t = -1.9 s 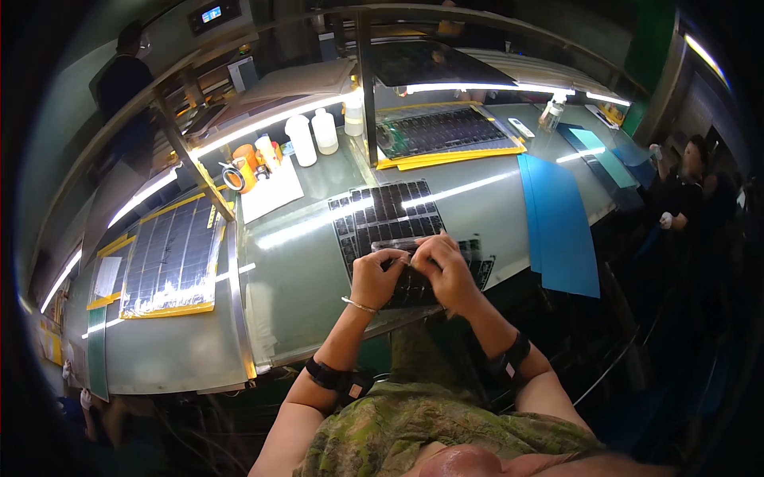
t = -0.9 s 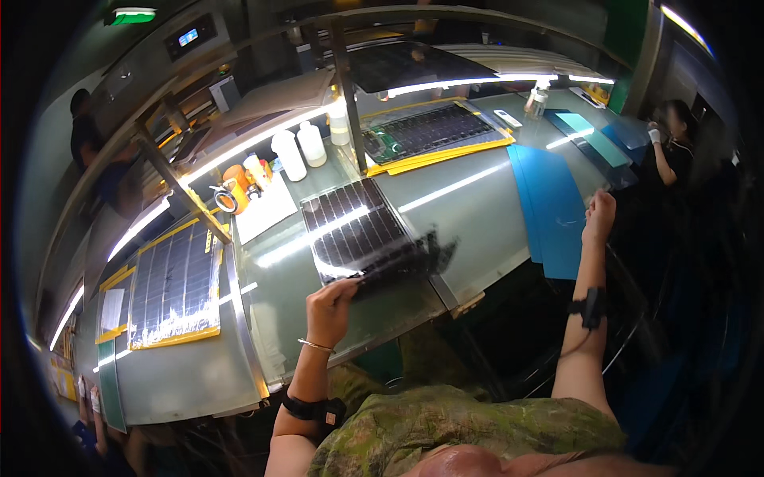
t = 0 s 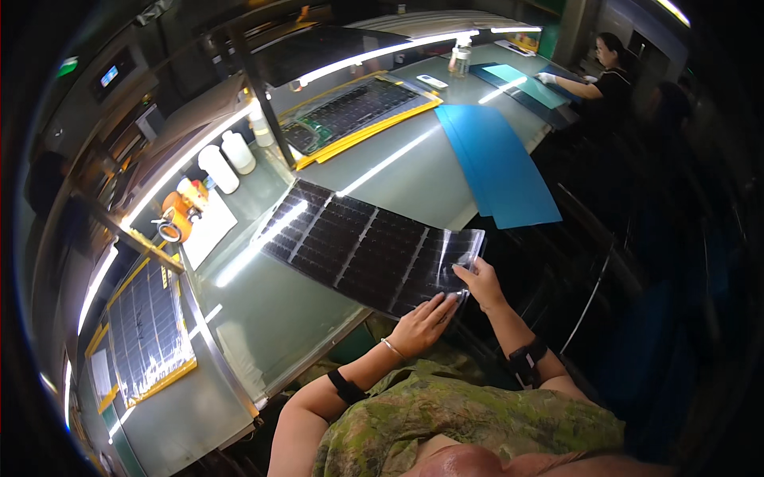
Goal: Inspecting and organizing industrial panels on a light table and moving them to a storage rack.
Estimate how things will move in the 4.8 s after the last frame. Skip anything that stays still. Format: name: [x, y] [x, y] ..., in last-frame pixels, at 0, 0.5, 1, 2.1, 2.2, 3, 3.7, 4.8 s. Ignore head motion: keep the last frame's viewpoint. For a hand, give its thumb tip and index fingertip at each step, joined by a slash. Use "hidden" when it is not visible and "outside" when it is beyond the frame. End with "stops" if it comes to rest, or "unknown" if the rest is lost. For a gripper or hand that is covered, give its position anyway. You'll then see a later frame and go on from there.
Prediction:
black patterned film sheets: [364, 248] [403, 306] [374, 314] [346, 326] [346, 325] [387, 330] [401, 314] [388, 321]
left hand: [441, 324]/[456, 308] [428, 255]/[425, 199] [394, 269]/[388, 262] [357, 263]/[343, 271] [357, 263]/[343, 271] [297, 280]/[293, 225] [394, 247]/[386, 223] [401, 221]/[388, 224]
right hand: [457, 267]/[461, 263] [454, 271]/[449, 261] [423, 270]/[416, 263] [372, 253]/[373, 249] [375, 254]/[376, 250] [520, 245]/[512, 215] [547, 180]/[550, 160] [413, 216]/[419, 213]

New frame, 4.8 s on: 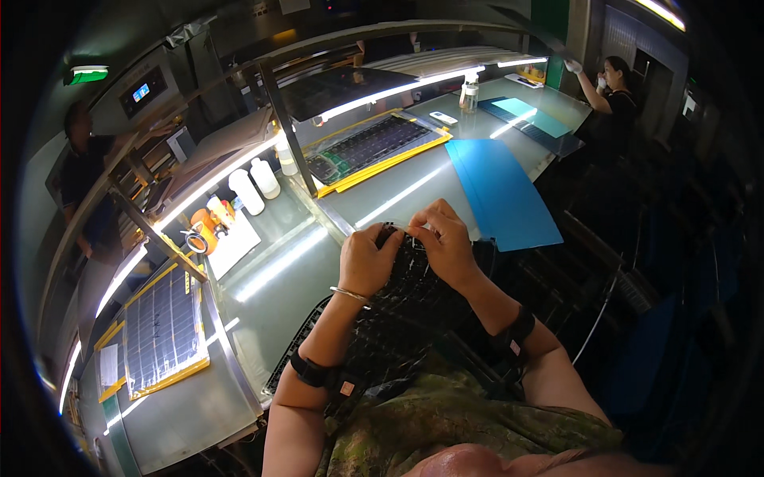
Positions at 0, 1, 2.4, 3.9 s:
black patterned film sheets: [388, 322] [398, 315] [287, 337] [350, 320]
left hand: [401, 234]/[391, 238] [409, 232]/[402, 236] [164, 345]/[175, 334] [355, 263]/[356, 258]
right hand: [411, 229]/[416, 227] [423, 204]/[427, 209] [390, 318]/[388, 313] [383, 253]/[381, 252]

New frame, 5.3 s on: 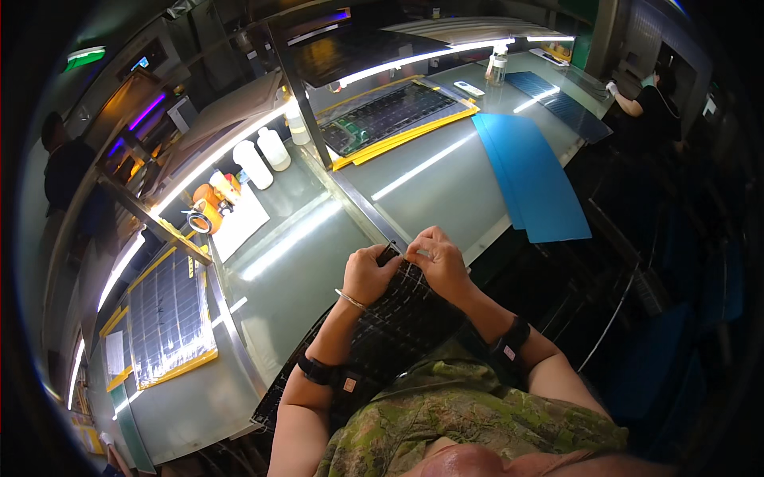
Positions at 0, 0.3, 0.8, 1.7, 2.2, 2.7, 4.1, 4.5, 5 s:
black patterned film sheets: [382, 334] [382, 338] [383, 333] [343, 317] [370, 336] [454, 331] [386, 257] [393, 271] [386, 272]
left hand: [400, 260]/[388, 264] [389, 256]/[378, 257] [397, 261]/[390, 260] [314, 236]/[303, 249] [382, 250]/[355, 271] [466, 263]/[424, 206] [383, 130]/[387, 102] [379, 138]/[376, 146] [378, 156]/[368, 164]
right hand: [414, 254]/[415, 250] [405, 263]/[406, 262] [406, 242]/[413, 245] [549, 231]/[535, 233] [442, 237]/[428, 278] [493, 255]/[503, 260] [475, 76]/[453, 47] [399, 124]/[404, 116] [391, 144]/[396, 139]

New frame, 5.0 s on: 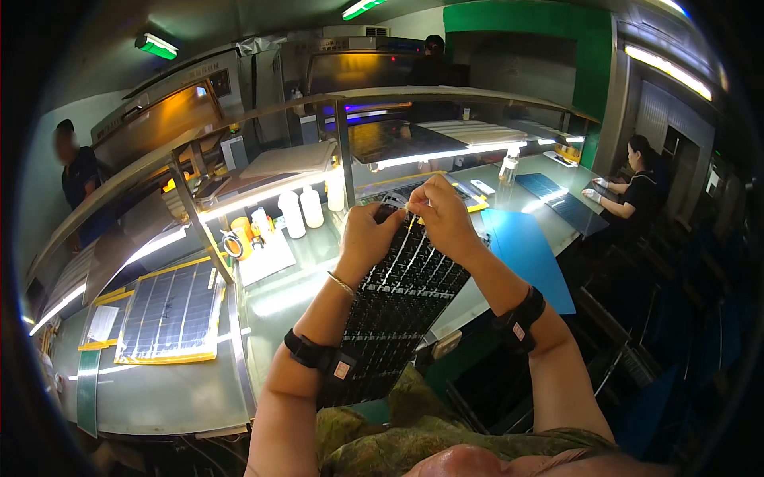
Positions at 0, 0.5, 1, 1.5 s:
black patterned film sheets: [394, 298] [392, 307] [387, 306] [290, 241]
left hand: [403, 214]/[395, 220] [397, 231]/[394, 230] [374, 232]/[369, 235] [178, 154]/[185, 153]
right hand: [413, 206]/[417, 203] [403, 222]/[410, 211] [465, 197]/[462, 202] [533, 254]/[520, 258]

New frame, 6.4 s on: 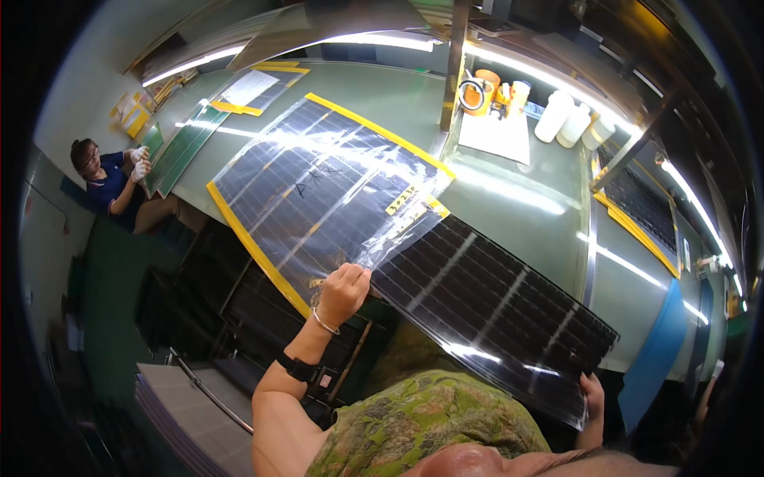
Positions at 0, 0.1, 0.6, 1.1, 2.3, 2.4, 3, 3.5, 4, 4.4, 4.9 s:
black patterned film sheets: hidden [491, 306] [360, 215] hidden hidden hidden hidden hidden hidden hidden hidden
clear plastic sleeves with yellow tape: [325, 197] [327, 194] [330, 196] [339, 194] [300, 206] [362, 189] [379, 190] [482, 216] [547, 233] [581, 244] [694, 315]
blue panels: [652, 352] [652, 352] [652, 352] [652, 352] [652, 352] [652, 352] [652, 352] [671, 375] [693, 392] hidden hidden
left hand: [367, 277]/[366, 275] [369, 278]/[369, 275] [380, 269]/[378, 269] [343, 285]/[323, 263] [259, 249]/[268, 251] [290, 242]/[301, 246] [369, 266]/[365, 266] [495, 288]/[482, 284] [554, 286]/[539, 283] [597, 296]/[584, 288] unknown

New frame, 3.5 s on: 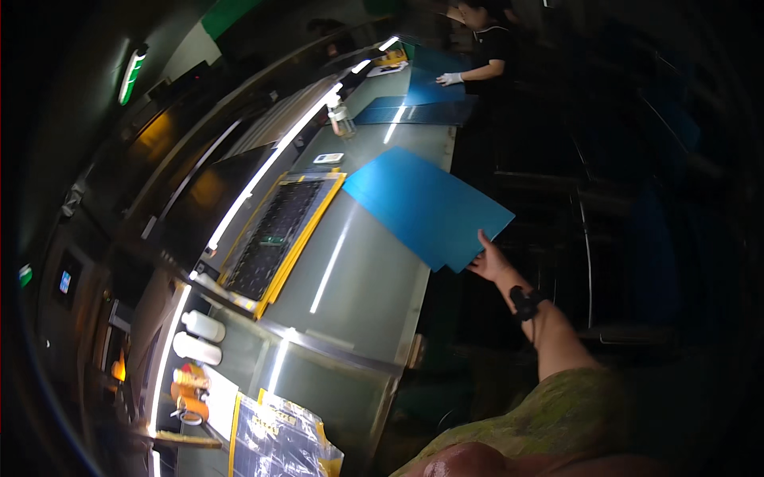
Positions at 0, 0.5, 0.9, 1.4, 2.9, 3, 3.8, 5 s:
clear plastic sleeves with yellow tape: [281, 444] [289, 388] [288, 366] [345, 198] hidden hidden hidden hidden
blue panels: [424, 209] [441, 160] [533, 141] [673, 78] hidden hidden hidden hidden
left hand: [335, 449]/[338, 451] [325, 403]/[328, 410] [328, 361]/[326, 369] [286, 106]/[276, 118] unknown
right hand: [484, 232]/[472, 239] [481, 254]/[481, 250] [521, 284]/[515, 280] [609, 268]/[601, 258] unknown

